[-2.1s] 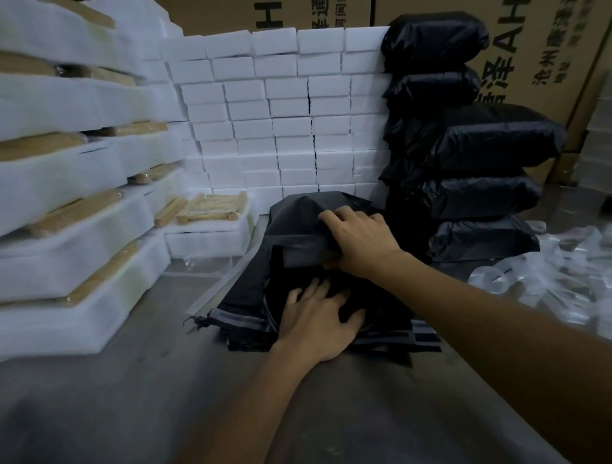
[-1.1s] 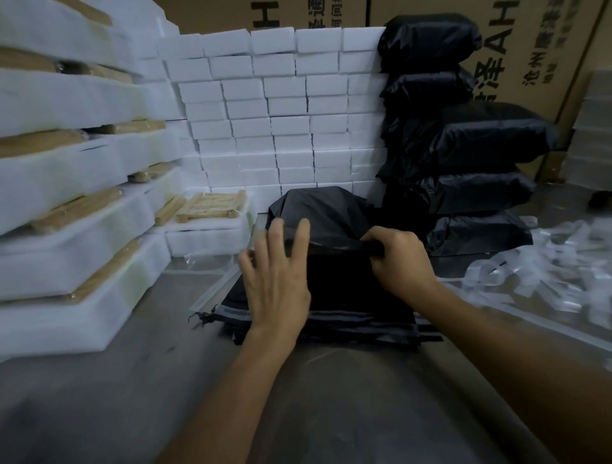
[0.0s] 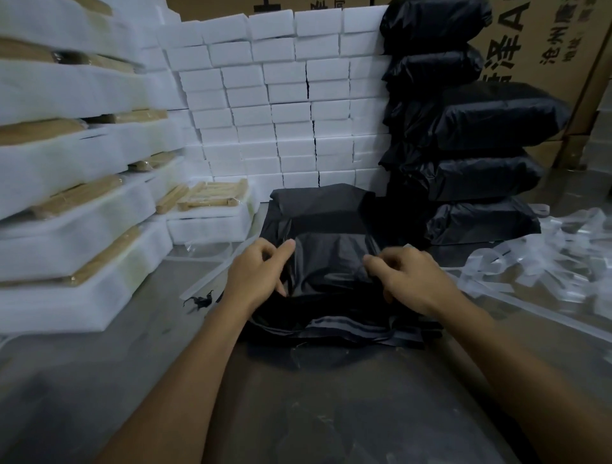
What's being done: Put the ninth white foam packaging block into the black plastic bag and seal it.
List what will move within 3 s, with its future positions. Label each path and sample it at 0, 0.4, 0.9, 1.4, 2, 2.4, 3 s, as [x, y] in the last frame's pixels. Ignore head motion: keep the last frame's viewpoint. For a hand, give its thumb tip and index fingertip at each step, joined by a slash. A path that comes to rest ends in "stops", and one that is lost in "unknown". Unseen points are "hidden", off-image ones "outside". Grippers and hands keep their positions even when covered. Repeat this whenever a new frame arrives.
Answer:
black plastic bag with a foam block inside: [325, 251] [326, 248] [322, 248] [326, 259] [329, 271] [328, 270] [325, 267]
left hand: [292, 240]/[283, 262] [302, 252]/[273, 268] [303, 262]/[278, 273] [269, 277]/[262, 281] [319, 204]/[332, 198] [306, 204]/[312, 206] [306, 205]/[312, 214]
right hand: [364, 259]/[377, 280] [356, 239]/[364, 260] [355, 261]/[379, 269] [362, 265]/[389, 278] [320, 206]/[317, 201] [320, 201]/[346, 195] [329, 196]/[335, 214]

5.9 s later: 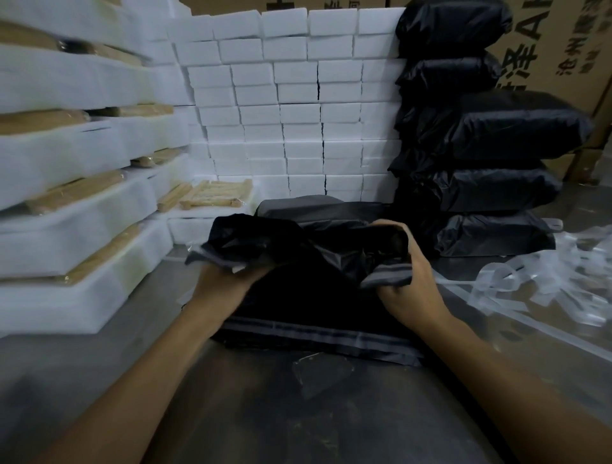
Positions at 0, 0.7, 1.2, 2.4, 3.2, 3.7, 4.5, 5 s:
black plastic bag with a foam block inside: [316, 251] [318, 249] [330, 266] [331, 270] [331, 269] [343, 263] [350, 270] [327, 270]
translucent adhesive backing strip: hidden hidden hidden [339, 226] [326, 253] [367, 253] [366, 253] [370, 227]
left hand: [270, 263]/[265, 246] [270, 232]/[279, 235] [247, 226]/[248, 236] [235, 224]/[242, 223] [245, 275]/[256, 246] [239, 264]/[254, 243] [241, 256]/[254, 238] [240, 259]/[251, 240]
right hand: [361, 270]/[361, 237] [389, 221]/[395, 251] [422, 206]/[413, 217] [416, 245]/[418, 238] [408, 250]/[418, 240] [244, 270]/[246, 251] [263, 216]/[259, 227] [386, 213]/[380, 233]

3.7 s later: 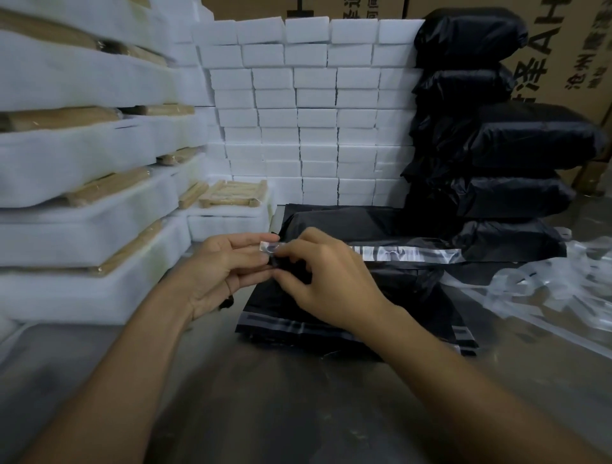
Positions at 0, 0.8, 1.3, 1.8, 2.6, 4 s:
black plastic bag with a foam block inside: [368, 263] [375, 270] [351, 270] [362, 269] [362, 273] [365, 285]
translucent adhesive backing strip: [392, 254] [393, 253] [395, 229] [471, 256] hidden hidden
left hand: [267, 261]/[280, 242] [267, 254]/[280, 236] [266, 256]/[278, 238] [266, 257]/[280, 241] [274, 267]/[268, 216] [285, 232]/[298, 254]
right hand: [273, 267]/[274, 248] [293, 215]/[288, 226] [411, 217]/[404, 236] [508, 247]/[496, 229] [439, 301]/[419, 264] [457, 242]/[437, 248]

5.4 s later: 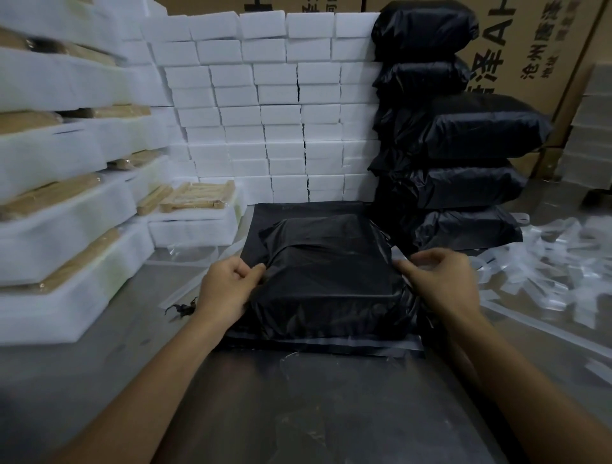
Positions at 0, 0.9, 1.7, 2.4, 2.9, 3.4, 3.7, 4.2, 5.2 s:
black plastic bag with a foam block inside: [327, 277] [326, 268] [329, 275] [332, 270] [331, 271] [321, 254] [312, 240] [308, 222] [468, 41]
left hand: [260, 264]/[250, 283] [322, 267]/[313, 236] [307, 262]/[282, 246] [312, 270]/[310, 283] [309, 268]/[305, 292] [282, 254]/[288, 251] [271, 245]/[279, 241] [287, 238]/[285, 227] [291, 291]/[283, 270]
right hand: [396, 253]/[409, 261] [335, 266]/[337, 241] [348, 279]/[367, 247] [348, 314]/[358, 276] [347, 316]/[355, 281] [390, 241]/[382, 275] [406, 244]/[409, 241] [377, 232]/[331, 231] [510, 10]/[488, 49]

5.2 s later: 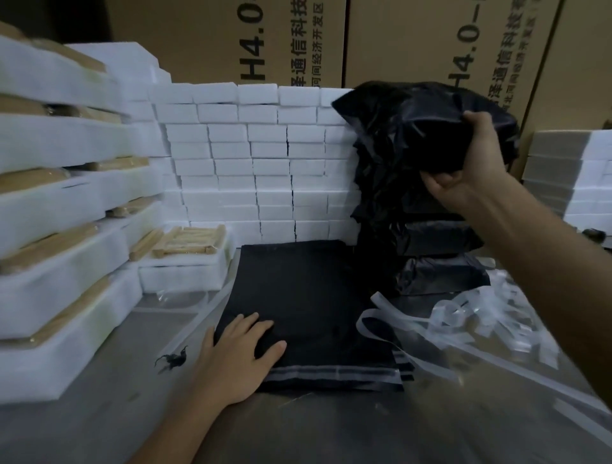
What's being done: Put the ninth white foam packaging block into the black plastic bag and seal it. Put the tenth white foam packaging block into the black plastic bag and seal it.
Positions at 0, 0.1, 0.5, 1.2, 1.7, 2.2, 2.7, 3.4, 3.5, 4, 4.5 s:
black plastic bag with a foam block inside: [428, 129] [442, 142] stops
white foam block with a wooden frame on top: [186, 258] [186, 258] [186, 258] [186, 258] [186, 258] [199, 253] [195, 251] [222, 277] [236, 281] [316, 278] [338, 284]
translucent adhesive backing strip: [382, 330] [382, 330] [382, 330] [382, 330] [375, 320] [374, 333] [373, 333] [411, 303] hidden hidden hidden
left hand: [282, 337]/[273, 315] [282, 337]/[273, 315] [282, 336]/[272, 315] [280, 334]/[268, 313] [213, 288]/[210, 289] [184, 243]/[183, 255] [199, 236]/[192, 255] [215, 282]/[207, 284] [228, 286]/[217, 290] [310, 317]/[297, 301] [186, 318]/[173, 296]
right hand: [458, 110]/[445, 133] [455, 114]/[444, 140] [484, 135]/[472, 156] [375, 280]/[372, 277] [359, 311]/[360, 316] [405, 288]/[394, 285] [402, 286]/[392, 283] [416, 302]/[413, 284] [375, 292]/[379, 279] [351, 287]/[345, 277] [379, 281]/[354, 280]

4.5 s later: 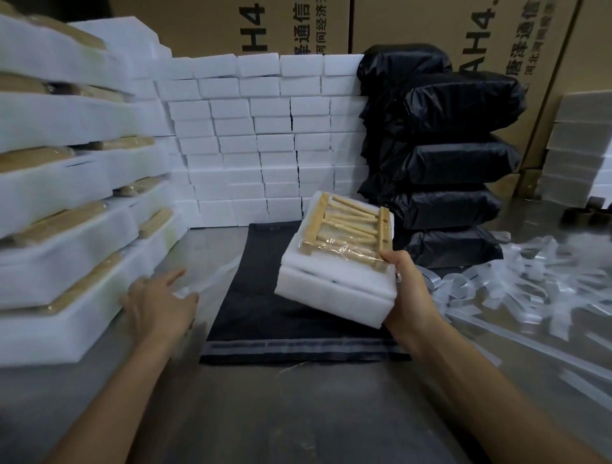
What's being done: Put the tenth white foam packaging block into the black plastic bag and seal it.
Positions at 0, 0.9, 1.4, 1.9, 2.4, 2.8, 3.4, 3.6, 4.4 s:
white foam block with a wooden frame on top: [339, 256] [352, 257] [372, 248] [373, 265] [374, 285] [363, 307] [351, 302] [348, 301] [334, 304]
black plastic mailer bag: [273, 306] [288, 305] [302, 291] [314, 291] [282, 297] [296, 240] [290, 229] [291, 237] [280, 245]
curled translucent backing strip: [182, 292] [169, 302] stops
left hand: [193, 292]/[180, 271] [286, 327]/[285, 332] [269, 318]/[294, 313] [274, 281]/[302, 257] [268, 266]/[299, 221] [263, 263]/[304, 207] [269, 277]/[307, 248] [257, 290]/[271, 275] [298, 387]/[281, 271]
right hand: [381, 253]/[356, 253] [398, 246]/[371, 249] [409, 236]/[375, 245] unknown

